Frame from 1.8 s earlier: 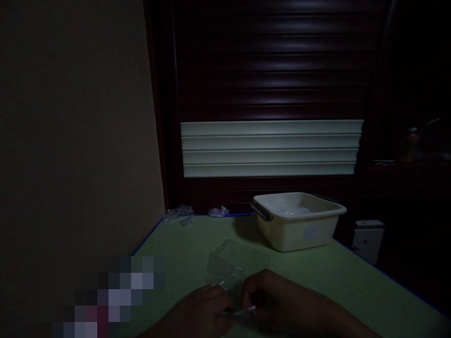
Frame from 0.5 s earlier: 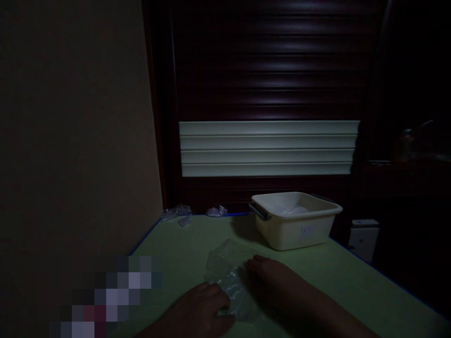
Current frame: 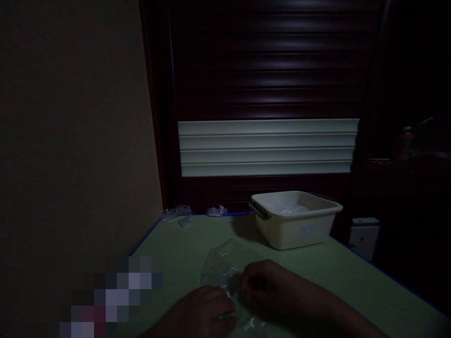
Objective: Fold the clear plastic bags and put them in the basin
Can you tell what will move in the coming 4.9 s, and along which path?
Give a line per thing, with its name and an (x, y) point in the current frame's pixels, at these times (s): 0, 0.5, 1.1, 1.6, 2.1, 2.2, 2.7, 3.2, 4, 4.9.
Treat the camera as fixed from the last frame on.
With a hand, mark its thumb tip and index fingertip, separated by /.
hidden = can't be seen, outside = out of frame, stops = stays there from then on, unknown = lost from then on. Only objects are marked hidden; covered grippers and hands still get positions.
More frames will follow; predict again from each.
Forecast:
clear plastic bag: (232, 282) (233, 283) (235, 284) (235, 284) (235, 284) (236, 285) (236, 286) (233, 285) (231, 279) (233, 294)
left hand: (232, 322)/(231, 329) (232, 327)/(235, 332) (234, 329)/(236, 322) outside/(236, 323) (227, 314)/(232, 322) (224, 310)/(236, 305) (220, 306)/(232, 275) (220, 308)/(228, 312) (219, 309)/(218, 310) (214, 287)/(219, 292)
right hand: (255, 301)/(243, 302) outside/(261, 331) (267, 321)/(261, 324) (261, 317)/(255, 322) (258, 319)/(256, 317) (254, 324)/(254, 317) (246, 307)/(252, 301) (254, 299)/(244, 299) (257, 276)/(255, 283) (265, 300)/(252, 300)

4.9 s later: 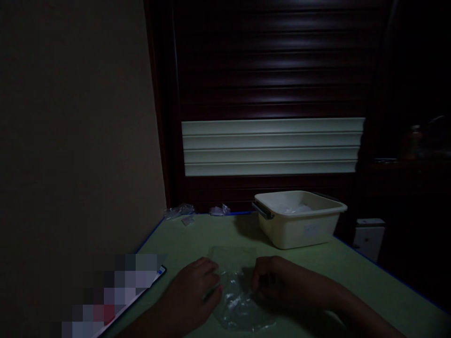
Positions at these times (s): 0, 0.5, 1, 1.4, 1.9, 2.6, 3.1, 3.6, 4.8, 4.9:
clear plastic bag: (237, 291) (240, 297) (238, 295) (240, 295) (242, 296) (240, 301) (245, 305) (239, 308) (248, 301) (248, 301)
left hand: (218, 284)/(223, 289) (220, 290)/(221, 299) (205, 269)/(213, 269) (207, 263)/(206, 248) (212, 263)/(208, 266) (205, 271)/(207, 269) (199, 274)/(209, 281) (206, 281)/(222, 288) stops
right hand: (269, 297)/(255, 297) (263, 296)/(254, 296) (253, 254)/(251, 257) (252, 244)/(253, 251) (254, 239)/(254, 243) (254, 269)/(258, 268) (265, 272)/(260, 276) unknown

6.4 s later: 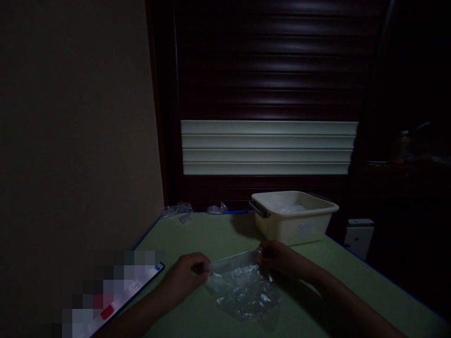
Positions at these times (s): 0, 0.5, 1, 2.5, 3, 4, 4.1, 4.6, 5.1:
left hand: (205, 276)/(209, 274) (206, 274)/(211, 280) (205, 277)/(211, 287) (203, 292)/(213, 306) (205, 286)/(217, 287) (213, 289)/(213, 277) (212, 288)/(212, 278) (210, 286)/(212, 285) (207, 284)/(213, 295)
right hand: (259, 264)/(261, 262) (260, 259)/(261, 260) (269, 263)/(261, 265) (261, 292)/(251, 288) (265, 279)/(266, 272) (258, 279)/(256, 272) (258, 277)/(256, 272) (261, 286)/(255, 276) (276, 286)/(256, 277)

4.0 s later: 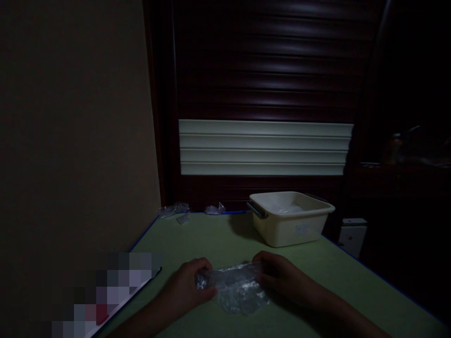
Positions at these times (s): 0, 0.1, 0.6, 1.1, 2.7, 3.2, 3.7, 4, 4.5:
clear plastic bag: (237, 285) (237, 286) (236, 287) (237, 290) (227, 291) (229, 282) (233, 285) (233, 286) (233, 279)
left hand: (210, 291)/(210, 278) (210, 290)/(210, 279) (208, 288)/(209, 287) (204, 285)/(210, 297) outside/(224, 296) (222, 333)/(226, 300) (206, 309)/(237, 305) (206, 309)/(233, 302) (226, 304)/(235, 304)
right hand: (256, 280)/(254, 273) (256, 278)/(254, 273) (259, 287)/(253, 276) (274, 287)/(254, 278) (239, 335)/(233, 285) (254, 307)/(236, 294) unknown

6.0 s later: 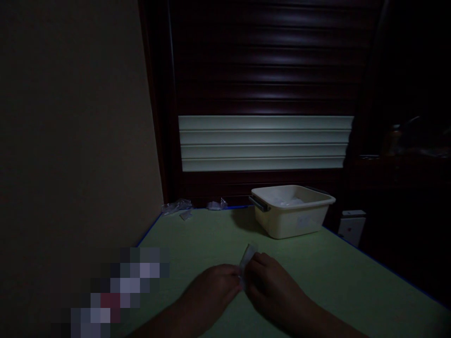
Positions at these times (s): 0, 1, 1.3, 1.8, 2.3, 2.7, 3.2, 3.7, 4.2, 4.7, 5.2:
clear plastic bag: (245, 266) (247, 267) (244, 268) (243, 269) (240, 277) (236, 280) (238, 280) (238, 280) (238, 273) (230, 276) (229, 277)
left hand: (242, 287)/(249, 291) (238, 291)/(250, 286) (234, 288)/(246, 282) (231, 279)/(237, 280) (231, 270)/(236, 266) (225, 276)/(233, 278) (232, 287)/(236, 292) (232, 289)/(235, 294) (229, 294)/(237, 280) (222, 274)/(230, 263) (218, 275)/(220, 267)
right hand: (251, 282)/(245, 284) (254, 288)/(251, 295) (253, 286)/(248, 292) (249, 272)/(250, 283) (249, 277)/(246, 278) (248, 285)/(239, 290) (253, 285)/(242, 287) (257, 304)/(244, 305) (251, 285)/(247, 295) (250, 279)/(243, 271) (235, 269)/(232, 269)

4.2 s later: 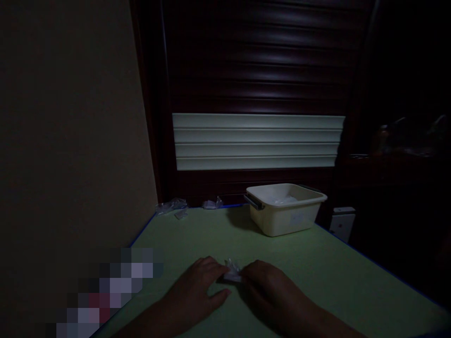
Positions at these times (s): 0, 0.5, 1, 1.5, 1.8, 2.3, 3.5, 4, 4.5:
clear plastic bag: (233, 272) (225, 275) (224, 276) (221, 262) (221, 263) (226, 261) (270, 193) (267, 199) (267, 200)
left hand: (223, 293)/(232, 279) (216, 273)/(224, 262) (212, 274)/(215, 266) (222, 258)/(218, 265) (222, 257)/(220, 265) (221, 258)/(219, 269) unknown
right hand: (245, 283)/(242, 293) (244, 278)/(237, 269) (230, 268)/(227, 268) (224, 254)/(229, 259) (224, 255)/(225, 256) (229, 247)/(228, 256) (263, 187)/(263, 188) (266, 194)/(266, 192) (266, 197)/(266, 194)

